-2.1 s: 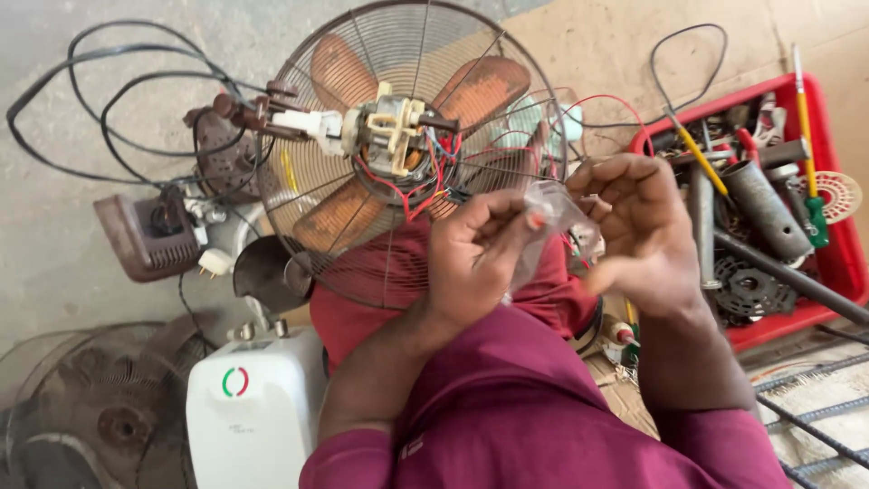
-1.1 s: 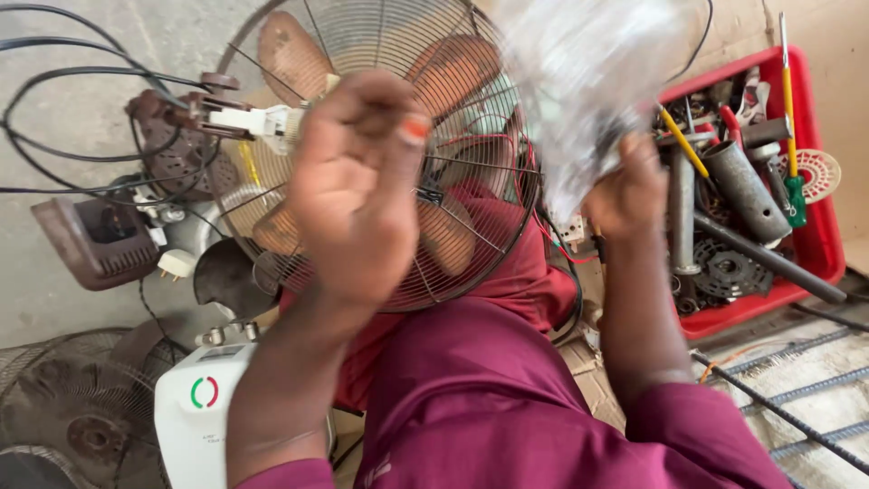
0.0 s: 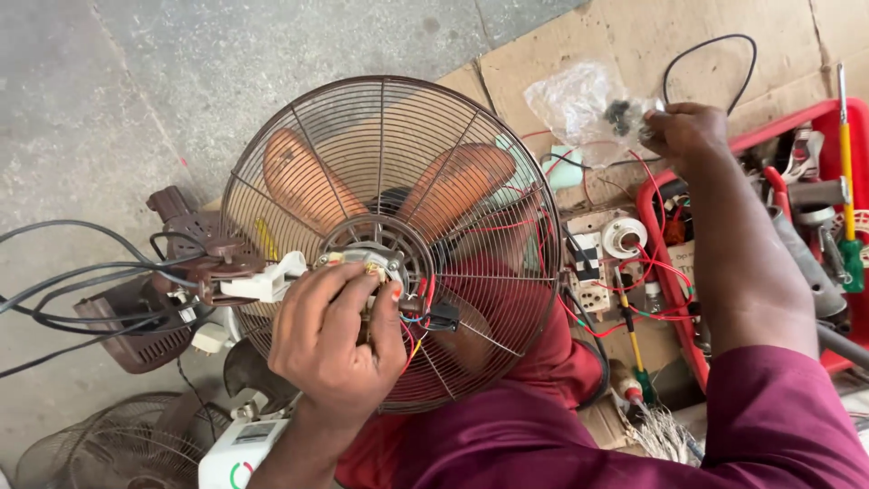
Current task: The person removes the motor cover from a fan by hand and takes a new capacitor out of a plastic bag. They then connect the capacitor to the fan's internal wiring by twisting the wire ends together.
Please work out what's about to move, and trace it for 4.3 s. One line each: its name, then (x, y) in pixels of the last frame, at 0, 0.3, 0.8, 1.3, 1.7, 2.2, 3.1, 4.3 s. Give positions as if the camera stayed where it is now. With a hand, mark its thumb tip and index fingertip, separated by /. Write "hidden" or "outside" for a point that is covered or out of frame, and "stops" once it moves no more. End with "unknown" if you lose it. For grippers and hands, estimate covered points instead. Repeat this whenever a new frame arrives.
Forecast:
clear plastic bag: (587, 109) (613, 106) (666, 112) (687, 88) (703, 70) stops
black square capacitor: (618, 115) (633, 105) (615, 117) (625, 109) (625, 109) (625, 109) (479, 379) outside
small dark tapered cap: hidden hidden hidden (631, 110) (631, 110) (601, 176) (523, 349) (537, 411)
left hand: (389, 279)/(369, 274) (393, 277)/(370, 275) (393, 277)/(373, 276) (398, 278)/(378, 279) (396, 278)/(379, 276) (394, 273)/(375, 275) outside/(421, 451) outside
right hand: (648, 115)/(653, 114) (672, 99)/(675, 97) (731, 81)/(734, 74) (868, 50)/(857, 54) (705, 91)/(721, 71) (645, 95)/(656, 93) (536, 391)/(536, 360) (565, 430)/(572, 421)

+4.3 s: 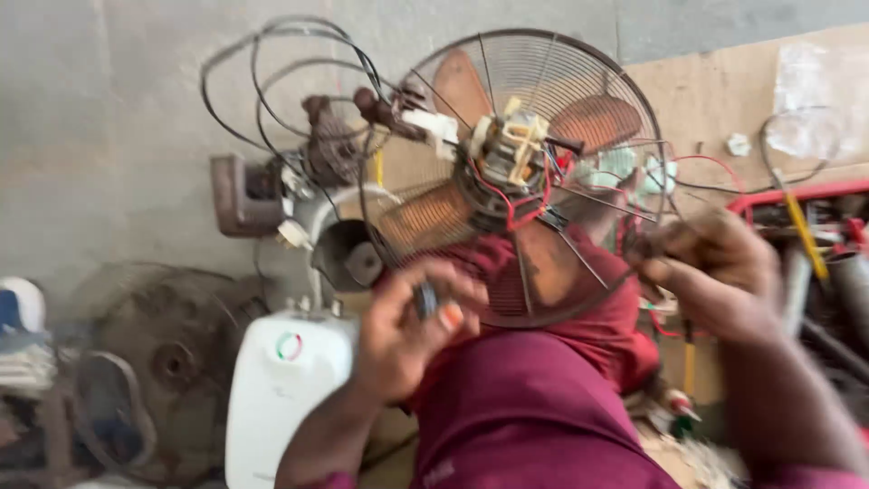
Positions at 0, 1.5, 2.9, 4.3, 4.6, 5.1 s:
black square capacitor: (426, 299) (564, 187) (571, 133) (564, 135) (566, 136) (579, 176)
small dark tapered cap: (638, 249) (746, 111) (740, 128) stops
left hand: (449, 309)/(448, 276) (565, 197)/(568, 151) (520, 182)/(510, 130) (544, 157)/(531, 96) (548, 151)/(560, 76) (539, 201)/(534, 170)
right hand: (666, 263)/(680, 250) (713, 119)/(750, 97) (579, 157)/(584, 137) (572, 153)/(579, 135) (574, 154)/(579, 139) (599, 187)/(602, 167)

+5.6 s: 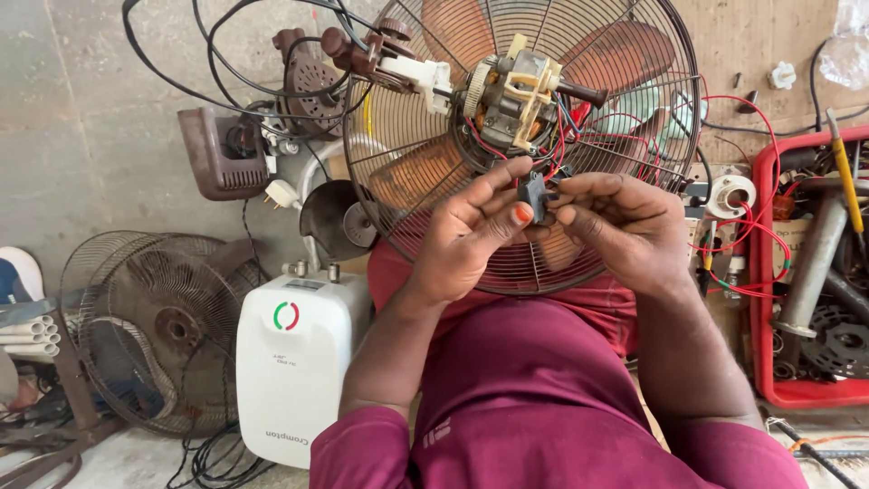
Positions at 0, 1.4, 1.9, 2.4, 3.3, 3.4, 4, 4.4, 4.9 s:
black square capacitor: (534, 197) (540, 213) (550, 222) (549, 223) (473, 255) (480, 250) hidden hidden hidden
red and yellow fan wire: hidden (558, 174) (558, 174) (558, 174) (595, 178) (598, 177) (560, 196) (542, 197) (549, 172)
left hand: (520, 213)/(528, 164) (531, 241)/(529, 189) (538, 237)/(544, 212) (541, 249)/(541, 198) (485, 212)/(486, 209) (493, 209)/(497, 207) (552, 214)/(560, 207) (531, 211)/(539, 208) (524, 227)/(532, 217)
right hand: (569, 213)/(567, 183) (564, 227)/(555, 188) (564, 229)/(566, 215) (567, 233)/(573, 232) (605, 167)/(593, 168) (612, 164)/(596, 169) (576, 188)/(561, 195) (565, 214)/(544, 185) (562, 197)/(558, 183)

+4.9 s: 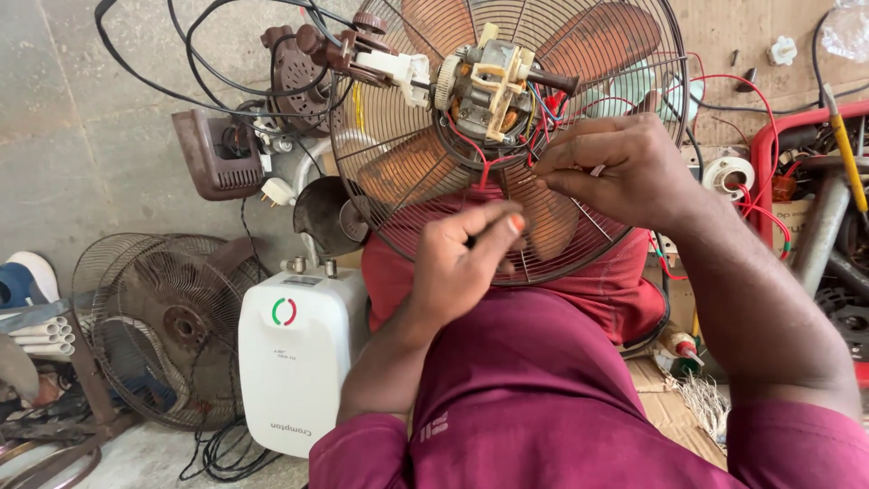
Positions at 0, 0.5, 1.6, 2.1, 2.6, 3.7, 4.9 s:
black square capacitor: hidden (501, 226) (514, 199) (493, 171) (498, 164) (507, 193) (514, 177)
red and yellow fan wire: (532, 158) (530, 166) (555, 152) (558, 151) (554, 150) (547, 155) (535, 159)
left hand: (511, 216)/(520, 205) (519, 177)/(525, 184) (490, 201)/(506, 176) (464, 164)/(482, 162) (468, 156)/(483, 153) (518, 226)/(505, 166) (503, 181)/(504, 157)
right hand: (548, 183)/(543, 169) (543, 185)/(538, 169) (564, 164)/(565, 148) (565, 161)/(568, 146) (563, 158)/(567, 148) (556, 170)/(556, 152) (544, 167)/(548, 154)

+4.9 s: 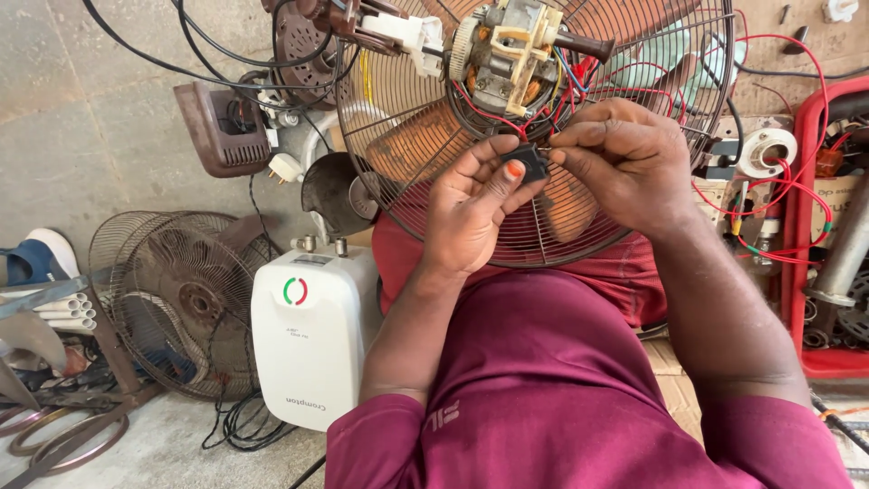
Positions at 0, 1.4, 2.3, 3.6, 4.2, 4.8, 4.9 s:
red and yellow fan wire: (547, 148) (568, 144) (562, 144) (552, 145) (565, 140) (553, 148) (553, 148)
left hand: (511, 169)/(514, 143) (524, 172)/(521, 148) (519, 172)/(516, 146) (529, 168)/(526, 142) (496, 144)/(519, 134) stops
right hand: (557, 155)/(562, 141) (557, 159)/(561, 149) (549, 154)/(554, 149) (554, 154)/(554, 139) (557, 153)/(561, 144) (548, 164)/(548, 151) (550, 164)/(548, 151)

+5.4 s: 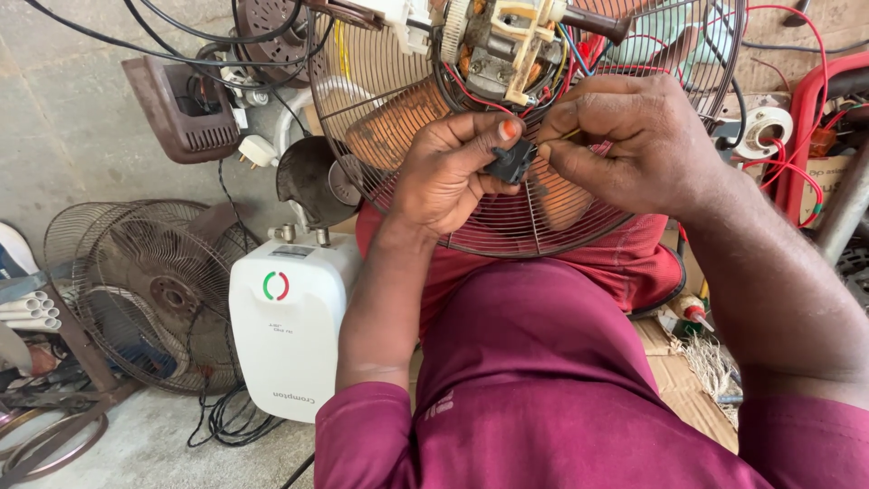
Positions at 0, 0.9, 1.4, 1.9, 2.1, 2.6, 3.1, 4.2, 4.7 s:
black square capacitor: (512, 160) (512, 157) (516, 156) (504, 178) (511, 183) (512, 182) (506, 191) (539, 154) (541, 152)
red and yellow fan wire: (568, 133) (568, 133) (561, 134) (561, 127) (560, 127) (553, 136) (549, 139) (592, 133) (586, 132)
left hand: (501, 127)/(518, 129) (509, 121)/(523, 128) (504, 122)/(518, 128) (488, 143)/(511, 135) (506, 142)/(529, 148) (526, 142)/(536, 152) (530, 147)/(536, 156) (519, 159)/(527, 133) (520, 156)/(527, 128)
right hand: (555, 152)/(554, 137) (558, 150)/(557, 140) (559, 149)/(556, 133) (565, 137)/(560, 116) (560, 139)/(571, 121) (584, 107)/(561, 125) (561, 138)/(551, 139) (577, 143)/(570, 141) (566, 145)/(564, 139)

